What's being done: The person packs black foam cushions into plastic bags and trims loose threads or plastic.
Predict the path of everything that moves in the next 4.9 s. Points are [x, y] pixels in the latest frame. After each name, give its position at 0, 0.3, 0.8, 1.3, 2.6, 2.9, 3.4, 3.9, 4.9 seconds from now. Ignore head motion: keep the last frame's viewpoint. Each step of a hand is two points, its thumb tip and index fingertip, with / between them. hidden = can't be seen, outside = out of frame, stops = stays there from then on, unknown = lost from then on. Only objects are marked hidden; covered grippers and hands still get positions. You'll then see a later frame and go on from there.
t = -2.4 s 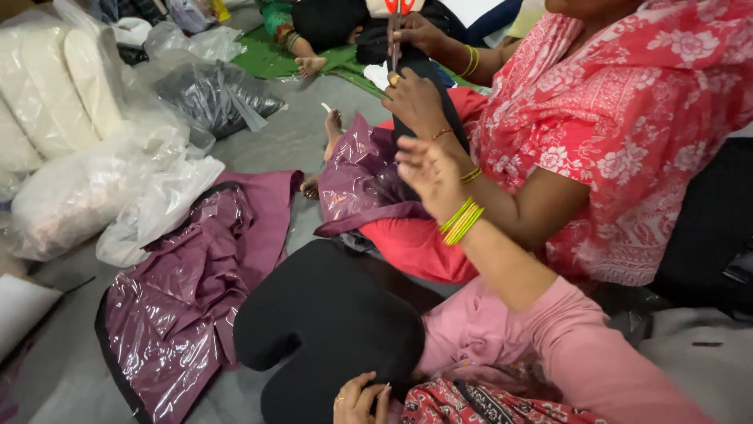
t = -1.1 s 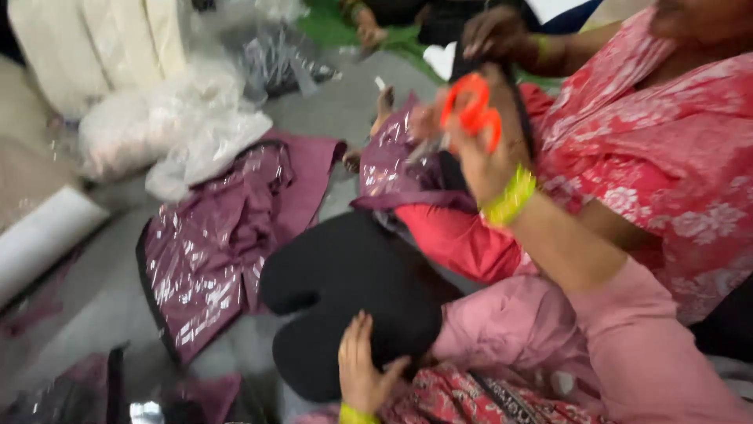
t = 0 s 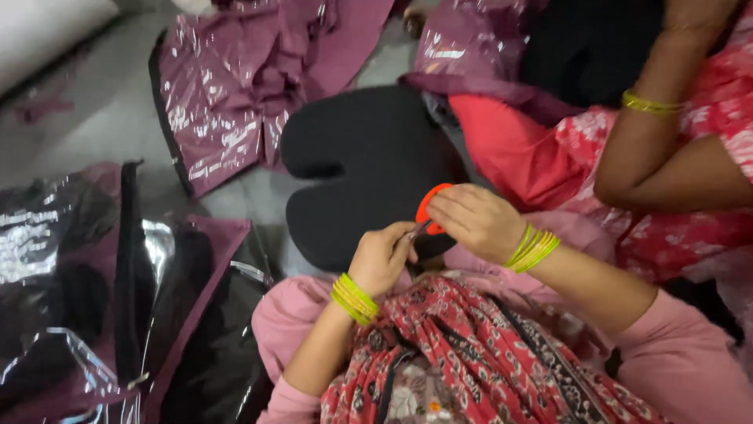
orange-handled scissors: [426, 219] [466, 215] [457, 242] [429, 239] [444, 238] [442, 236] [441, 237] [440, 239] [420, 238]
left hand: [406, 233]/[414, 225] [377, 233]/[383, 225] [402, 256]/[399, 253] [397, 244]/[393, 245] [401, 241]/[397, 240] [402, 241]/[397, 240] [402, 241]/[397, 239] [401, 242]/[396, 240] [396, 238]/[391, 235]
right hand: [448, 226]/[431, 206] [487, 228]/[483, 208] [478, 255]/[478, 226] [450, 247]/[449, 223] [460, 248]/[465, 226] [461, 244]/[462, 226] [456, 245]/[459, 227] [453, 248]/[458, 230] [439, 244]/[440, 229]

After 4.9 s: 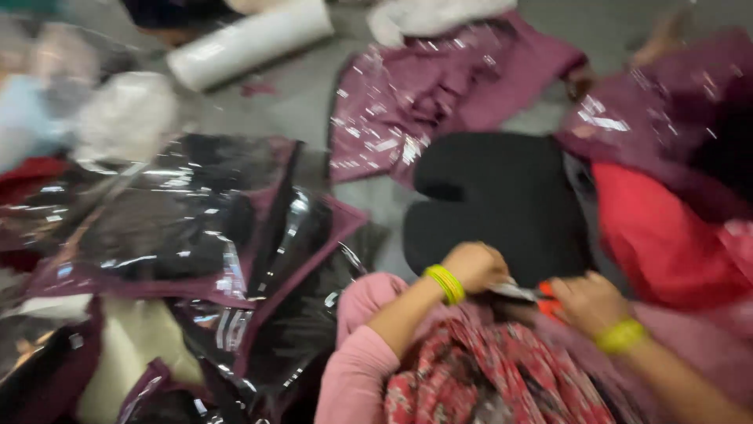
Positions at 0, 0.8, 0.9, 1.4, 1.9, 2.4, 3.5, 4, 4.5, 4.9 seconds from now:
black foam seat cushion: [497, 212] [508, 209] [509, 207] [512, 204] [513, 206] [513, 207] [495, 253] [516, 243] [548, 241] [541, 243]
orange-handled scissors: [532, 296] [566, 303] [565, 299] [567, 301] [570, 301] [566, 301] [587, 282] [559, 276] [648, 342] [627, 312]
left hand: [508, 284]/[503, 281] [489, 302]/[504, 265] [489, 301]/[505, 265] [492, 299]/[507, 265] [493, 299]/[507, 265] [492, 299]/[506, 265] [457, 293]/[440, 273] [469, 287]/[492, 271] [488, 285]/[505, 238] [480, 275]/[497, 236]
right hand: [550, 310]/[557, 295] [589, 318]/[600, 301] [586, 316]/[597, 298] [589, 312]/[601, 301] [589, 317]/[600, 301] [585, 313]/[597, 300] [572, 299]/[598, 279] [554, 301]/[569, 287] [659, 371]/[686, 340] [649, 337]/[669, 311]

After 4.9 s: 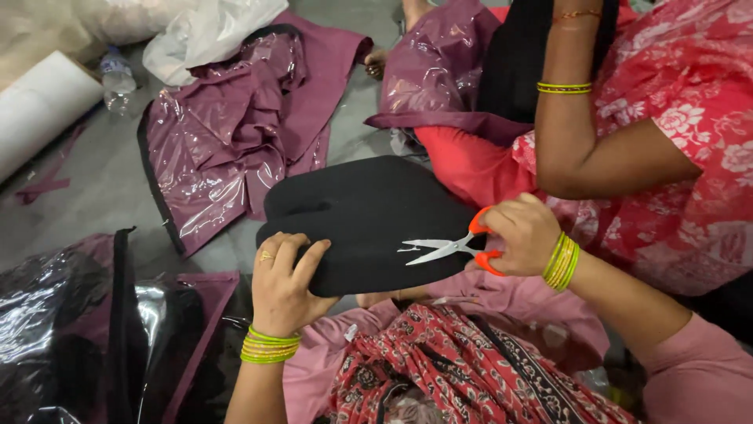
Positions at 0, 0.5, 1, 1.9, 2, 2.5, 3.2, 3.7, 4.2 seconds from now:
right hand: [481, 256]/[482, 230] [472, 258]/[481, 230] [471, 253]/[479, 231] [464, 262]/[476, 233] [465, 261]/[477, 234] [480, 256]/[486, 229] [470, 259]/[474, 232] stops

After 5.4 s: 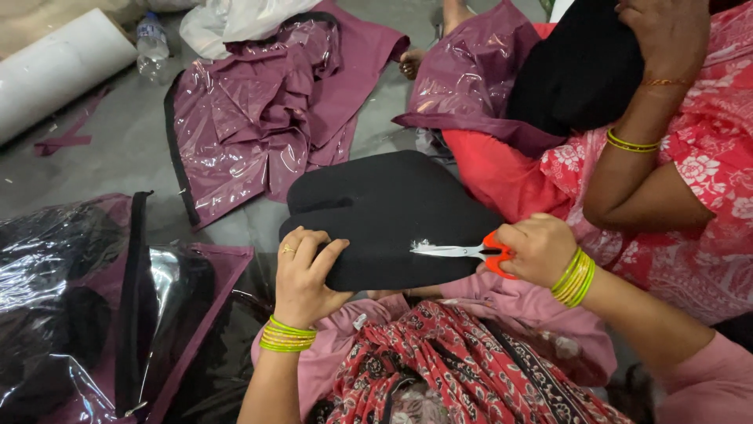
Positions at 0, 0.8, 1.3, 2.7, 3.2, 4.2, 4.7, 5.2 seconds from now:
black foam seat cushion: [386, 220] [380, 222] [382, 222] [382, 218] [376, 212] [358, 224] stops
orange-handled scissors: [473, 251] [478, 249] [477, 253] [467, 263] [473, 271] [427, 269] [456, 253] [463, 248]
left hand: [348, 283]/[344, 242] [339, 289]/[333, 246] [341, 289]/[334, 247] [340, 286]/[336, 246] [334, 277]/[325, 240] [331, 272]/[331, 268] [246, 253]/[251, 244] [251, 260]/[250, 241]
right hand: [490, 262]/[501, 245] [494, 260]/[501, 239] [493, 265]/[502, 242] [483, 271]/[490, 257] [491, 276]/[498, 262] [445, 280]/[449, 258] [463, 272]/[482, 251] [470, 264]/[489, 248]

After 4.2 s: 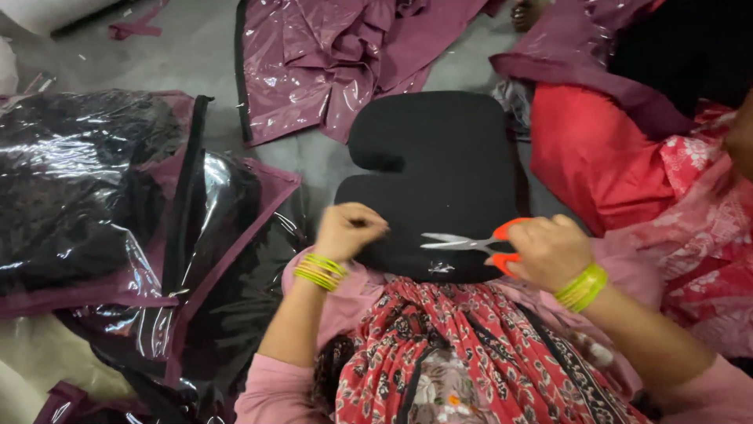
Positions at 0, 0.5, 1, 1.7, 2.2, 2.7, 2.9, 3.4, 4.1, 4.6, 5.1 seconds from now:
orange-handled scissors: [480, 245] [513, 237] [521, 234] [519, 236] [518, 236] [519, 239] [515, 237] [513, 228] [518, 226] [482, 260] [460, 215]
left hand: [379, 226]/[380, 222] [297, 189]/[302, 181] [301, 196]/[304, 178] [435, 282]/[441, 268] [340, 228]/[341, 223] [300, 196]/[295, 196] [303, 199]/[299, 190] [413, 229]/[404, 201] [346, 201]/[339, 201] [457, 243]/[464, 243] [463, 229]/[454, 213]
right hand: [496, 260]/[507, 240] [516, 257]/[543, 241] [524, 252]/[551, 240] [529, 254]/[547, 239] [528, 254]/[545, 240] [530, 256]/[549, 243] [530, 253]/[547, 241] [518, 250]/[540, 229] [516, 249]/[541, 234] [476, 272]/[477, 247] [469, 231]/[465, 199]

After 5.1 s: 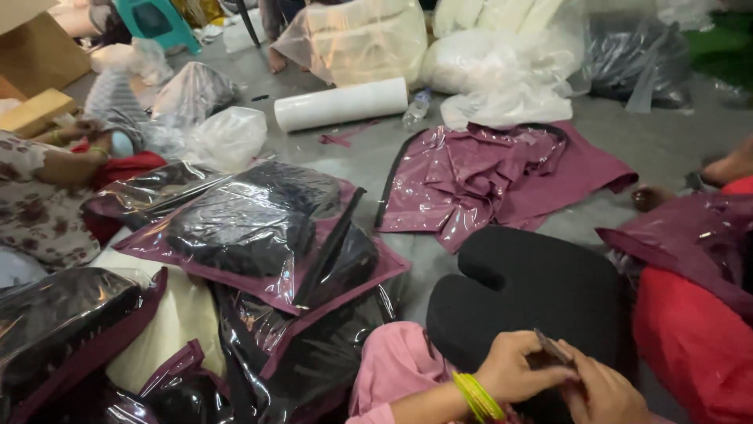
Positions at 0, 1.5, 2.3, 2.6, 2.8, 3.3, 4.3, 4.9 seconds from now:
black foam seat cushion: [535, 312] [568, 348] [571, 340] [569, 339] [568, 339] stops
orange-handled scissors: [560, 356] [730, 378] outside outside outside outside outside outside
left hand: [562, 366]/[555, 348] outside/[544, 350] outside/[641, 394] unknown
right hand: [567, 380]/[569, 344] [715, 375]/[715, 360] outside outside outside outside outside outside

